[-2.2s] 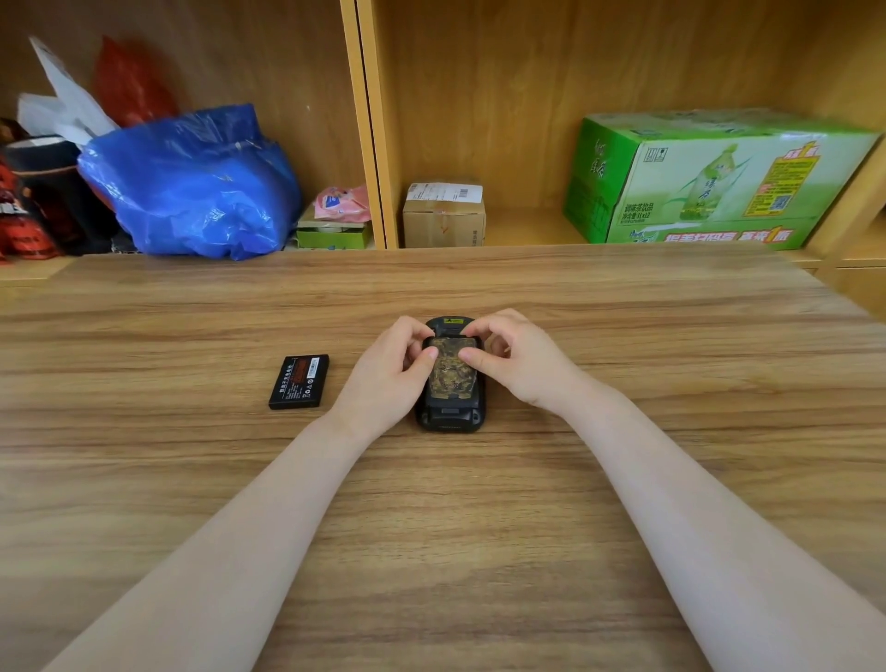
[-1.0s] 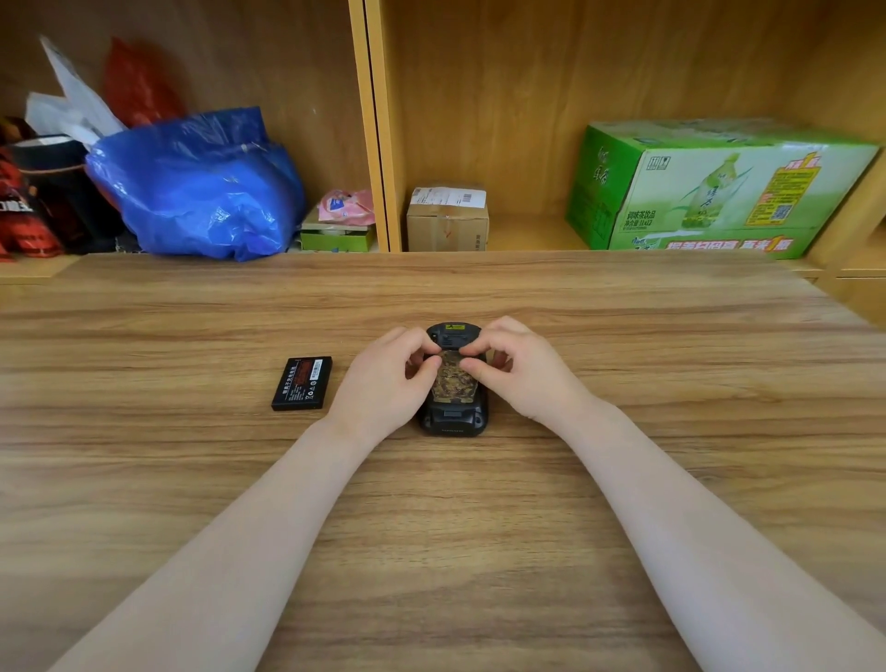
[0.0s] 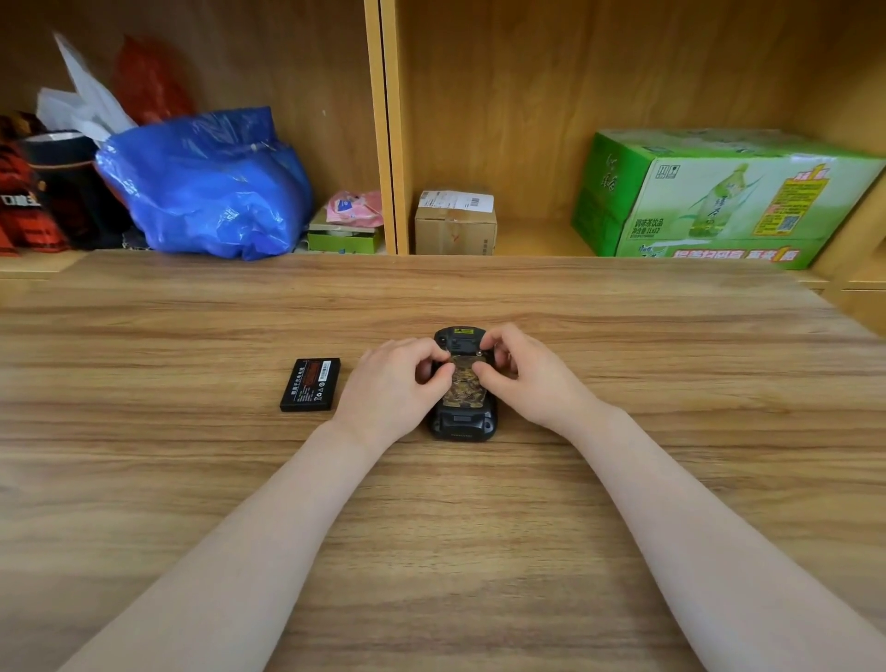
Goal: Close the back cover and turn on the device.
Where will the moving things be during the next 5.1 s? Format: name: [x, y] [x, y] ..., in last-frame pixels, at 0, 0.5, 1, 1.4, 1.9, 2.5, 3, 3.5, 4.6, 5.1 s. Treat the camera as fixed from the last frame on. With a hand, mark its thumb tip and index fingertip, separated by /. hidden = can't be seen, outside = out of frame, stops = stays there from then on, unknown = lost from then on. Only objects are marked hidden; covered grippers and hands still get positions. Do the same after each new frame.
black handheld scanner with keypad: [462, 385] [462, 385] [462, 385] [462, 385] [463, 385] [463, 386] [463, 386] [463, 386] [460, 359] [455, 355]
brown patterned back cover: [464, 382] [463, 383] [464, 382] [462, 383] [463, 384] [463, 384] [463, 384] [463, 383] [446, 358] hidden
left hand: [451, 365]/[450, 361] [451, 365]/[451, 364] [451, 364]/[450, 363] [452, 365]/[444, 346] [453, 364]/[448, 347] [455, 361]/[445, 350] [457, 360]/[443, 350] [456, 359]/[442, 348] [488, 350]/[472, 324] [464, 347]/[474, 317]
right hand: [474, 366]/[481, 349] [473, 362]/[484, 350] [471, 362]/[485, 352] [472, 359]/[484, 346] [471, 361]/[483, 348] [471, 361]/[483, 350] [472, 360]/[483, 348] [472, 358]/[486, 335] [478, 333]/[477, 297] [465, 349]/[469, 299]

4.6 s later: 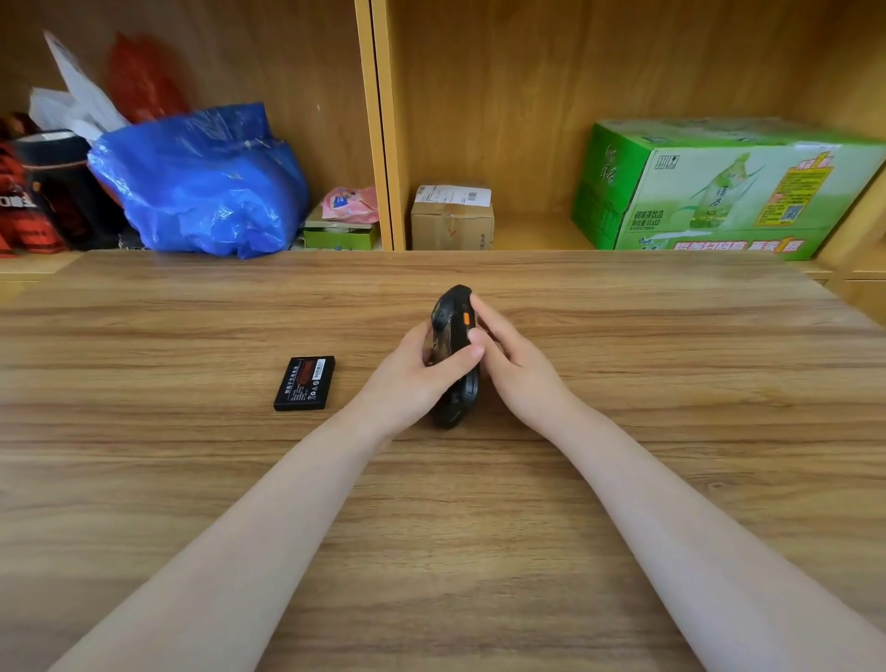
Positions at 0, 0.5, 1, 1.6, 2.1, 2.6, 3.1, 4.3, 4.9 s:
left hand: [482, 346]/[467, 320] [458, 343]/[469, 313] [450, 347]/[451, 304] [486, 393]/[471, 334] [478, 421]/[455, 334] stops
right hand: [473, 330]/[472, 292] [460, 346]/[464, 295] [464, 344]/[468, 322] [464, 352]/[473, 341] [464, 352]/[485, 340] stops

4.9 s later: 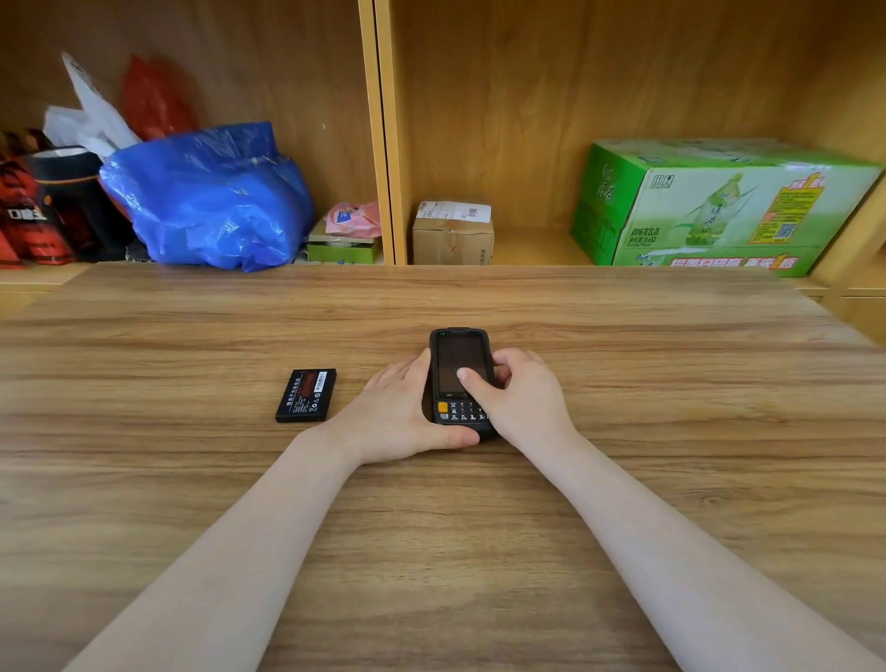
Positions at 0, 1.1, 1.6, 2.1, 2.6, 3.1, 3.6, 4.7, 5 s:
left hand: [477, 434]/[456, 346] [435, 372]/[429, 336] [426, 370]/[429, 335] [433, 384]/[434, 330] stops
right hand: [465, 367]/[486, 358] [495, 355]/[485, 338] [501, 366]/[484, 330] stops

